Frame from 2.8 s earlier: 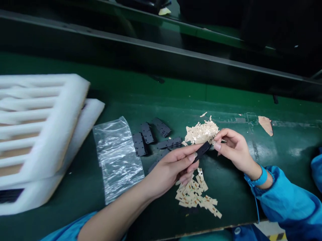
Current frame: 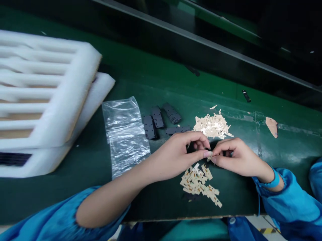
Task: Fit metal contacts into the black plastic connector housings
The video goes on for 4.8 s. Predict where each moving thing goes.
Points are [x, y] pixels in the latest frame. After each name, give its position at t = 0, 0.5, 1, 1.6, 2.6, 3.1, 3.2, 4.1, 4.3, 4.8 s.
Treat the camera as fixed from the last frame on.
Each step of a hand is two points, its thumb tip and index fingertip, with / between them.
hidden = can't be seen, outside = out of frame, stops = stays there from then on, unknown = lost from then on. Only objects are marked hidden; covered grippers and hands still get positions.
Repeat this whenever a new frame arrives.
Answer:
small flexible contact strip: [210, 156] [212, 142] [211, 145] [211, 145] [212, 144] [215, 149] [211, 148] [208, 139] [210, 146] [212, 149]
left hand: [211, 151]/[208, 152] [206, 144]/[212, 144] [203, 144]/[208, 146] [203, 146]/[208, 148] [207, 147]/[210, 152] [210, 152]/[214, 155] [210, 150]/[213, 152] [205, 141]/[208, 146] [206, 148]/[210, 152] [212, 149]/[211, 149]
right hand: [211, 160]/[211, 164] [212, 146]/[209, 149] [213, 148]/[210, 153] [214, 149]/[211, 155] [215, 148]/[211, 152] [219, 146]/[218, 149] [219, 142]/[223, 151] [209, 145]/[208, 147] [211, 147]/[211, 146] [211, 151]/[214, 152]

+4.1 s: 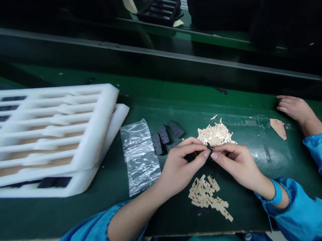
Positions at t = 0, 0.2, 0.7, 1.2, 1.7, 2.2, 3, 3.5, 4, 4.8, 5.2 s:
black plastic connector housing: hidden hidden hidden hidden [179, 158] [201, 147] [205, 149] [208, 152] [208, 153] stops
small flexible contact strip: [210, 149] [212, 156] [215, 159] [219, 158] [215, 157] [215, 154] [214, 150] [215, 151] [214, 151] [214, 151] hidden
left hand: [207, 152]/[210, 157] [209, 158]/[213, 162] [214, 159]/[214, 159] [215, 164]/[211, 167] [177, 162]/[173, 164] [197, 145]/[193, 151] [204, 150]/[209, 147] [211, 162]/[211, 138] [210, 163]/[212, 141] [212, 162]/[211, 140] [211, 163]/[213, 142]
right hand: [211, 156]/[211, 157] [213, 157]/[214, 156] [213, 161]/[216, 162] [216, 164]/[219, 166] [214, 156]/[214, 158] [214, 153]/[215, 154] [214, 150]/[215, 152] stops

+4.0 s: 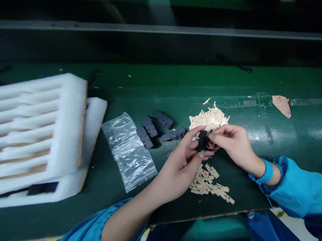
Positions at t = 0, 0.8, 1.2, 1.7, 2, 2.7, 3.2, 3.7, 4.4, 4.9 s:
right hand: [208, 136]/[211, 140] [207, 136]/[211, 140] [207, 137]/[211, 140] [207, 140]/[210, 140] [206, 141]/[210, 140] [206, 142]/[210, 140] [206, 142]/[212, 137] [202, 147]/[210, 146] [203, 146]/[210, 148] [202, 151]/[209, 146]

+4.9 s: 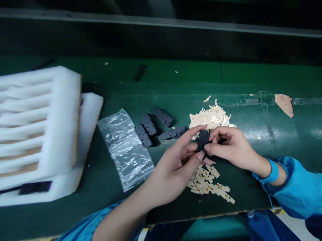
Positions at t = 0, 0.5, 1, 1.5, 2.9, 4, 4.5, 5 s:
black plastic connector housing: [203, 143] [205, 144] [202, 144] [200, 144] [199, 148] [235, 79] stops
small flexible contact strip: hidden hidden hidden hidden hidden [213, 168] [212, 147] [210, 137]
left hand: [204, 153]/[206, 128] [205, 149]/[209, 127] [203, 147]/[212, 128] [202, 145]/[210, 131] [199, 143]/[203, 119] [210, 163]/[208, 172] [211, 153]/[212, 153] [204, 137]/[207, 141]
right hand: [203, 150]/[210, 146] [207, 142]/[214, 150] [204, 146]/[214, 149] [214, 138]/[219, 136] [209, 147]/[206, 141] [218, 171]/[218, 176] [215, 154]/[216, 157] [212, 142]/[212, 148]

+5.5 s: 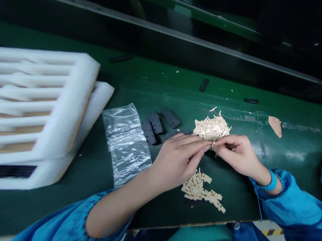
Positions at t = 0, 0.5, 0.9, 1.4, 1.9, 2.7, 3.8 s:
small flexible contact strip: [213, 145] [211, 147] [211, 144] [208, 140] [211, 147] [208, 152] [209, 147]
left hand: [205, 146]/[214, 147] [203, 145]/[209, 147] [206, 146]/[210, 154] [204, 142]/[206, 147] [208, 148]/[210, 151] [203, 151]/[211, 155] [203, 148]/[207, 153]
right hand: [215, 148]/[212, 153] [213, 151]/[210, 156] [215, 149]/[217, 156] [218, 145]/[217, 147] [215, 148]/[211, 156] [210, 149]/[209, 160] [211, 150]/[213, 147]

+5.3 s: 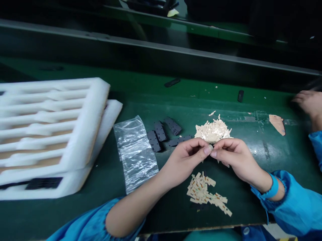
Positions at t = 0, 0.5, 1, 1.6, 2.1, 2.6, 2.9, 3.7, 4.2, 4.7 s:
black plastic connector housing: hidden hidden hidden [182, 158] [191, 149] [203, 148] [205, 150] stops
left hand: [216, 148]/[208, 158] [213, 148]/[206, 156] [211, 148]/[206, 155] [184, 151]/[178, 155] [192, 154]/[191, 154] [205, 157]/[205, 135] [204, 159]/[207, 138] stops
right hand: [209, 155]/[212, 155] [207, 157]/[212, 156] [207, 155]/[211, 155] [213, 147]/[214, 149] [211, 150]/[213, 151] [211, 145]/[213, 147] [210, 146]/[212, 148] [209, 147]/[212, 148] [209, 147]/[213, 148] [209, 149]/[213, 148]

